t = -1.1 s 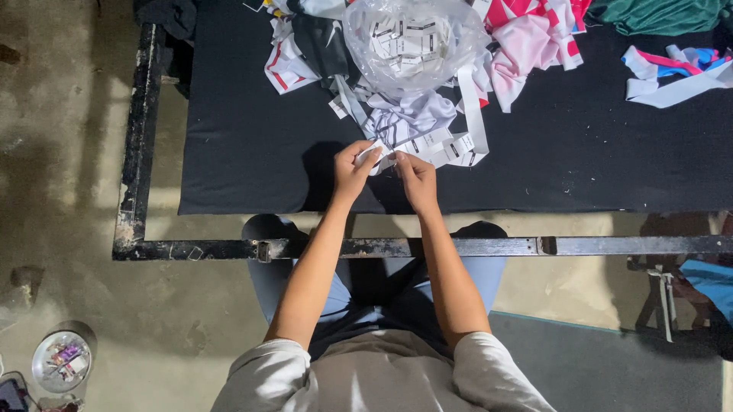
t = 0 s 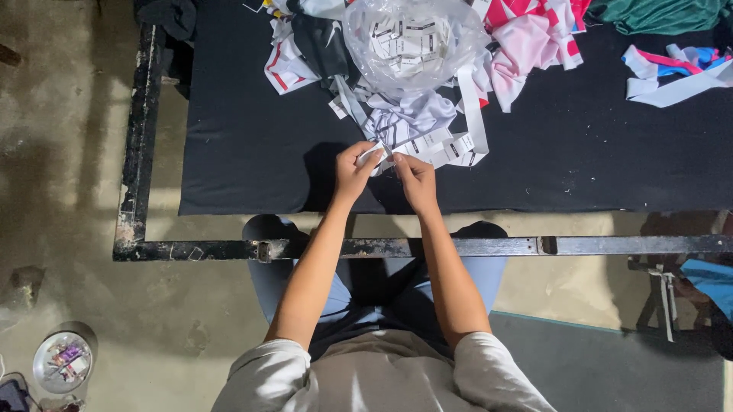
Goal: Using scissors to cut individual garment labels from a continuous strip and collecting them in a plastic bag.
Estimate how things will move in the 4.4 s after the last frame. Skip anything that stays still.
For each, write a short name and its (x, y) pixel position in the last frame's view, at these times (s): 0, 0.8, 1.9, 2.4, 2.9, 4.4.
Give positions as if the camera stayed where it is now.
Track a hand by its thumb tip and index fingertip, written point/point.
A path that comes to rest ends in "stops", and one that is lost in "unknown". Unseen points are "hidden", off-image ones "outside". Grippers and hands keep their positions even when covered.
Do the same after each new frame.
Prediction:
small thread-snip scissors: (391, 153) (390, 154) (392, 157) (398, 161) (416, 152) (409, 156)
right hand: (395, 153)/(386, 166) (394, 155)/(389, 171) (396, 154)/(387, 166) (401, 151)/(390, 159) (403, 154)/(404, 159) (384, 166)/(386, 157)

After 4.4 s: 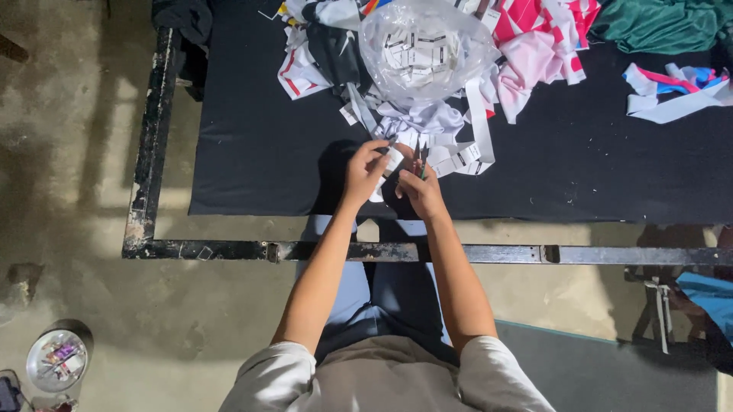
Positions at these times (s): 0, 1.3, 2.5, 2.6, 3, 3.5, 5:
small thread-snip scissors: (420, 161) (471, 165) (482, 167) (482, 166) (447, 163) (432, 165) (405, 173)
white printed label strip: (440, 158) (421, 147) (417, 156) (418, 156) (411, 152) (418, 144) (423, 164)
left hand: (390, 156)/(388, 144) (323, 141)/(318, 132) (308, 130)/(323, 145) (309, 133)/(322, 144) (307, 135)/(310, 128) (357, 138)/(364, 137) (373, 150)/(365, 119)
right hand: (397, 170)/(398, 162) (449, 148)/(470, 139) (464, 152)/(462, 166) (464, 154)/(461, 165) (435, 153)/(451, 140) (413, 159)/(441, 131) (394, 177)/(392, 150)

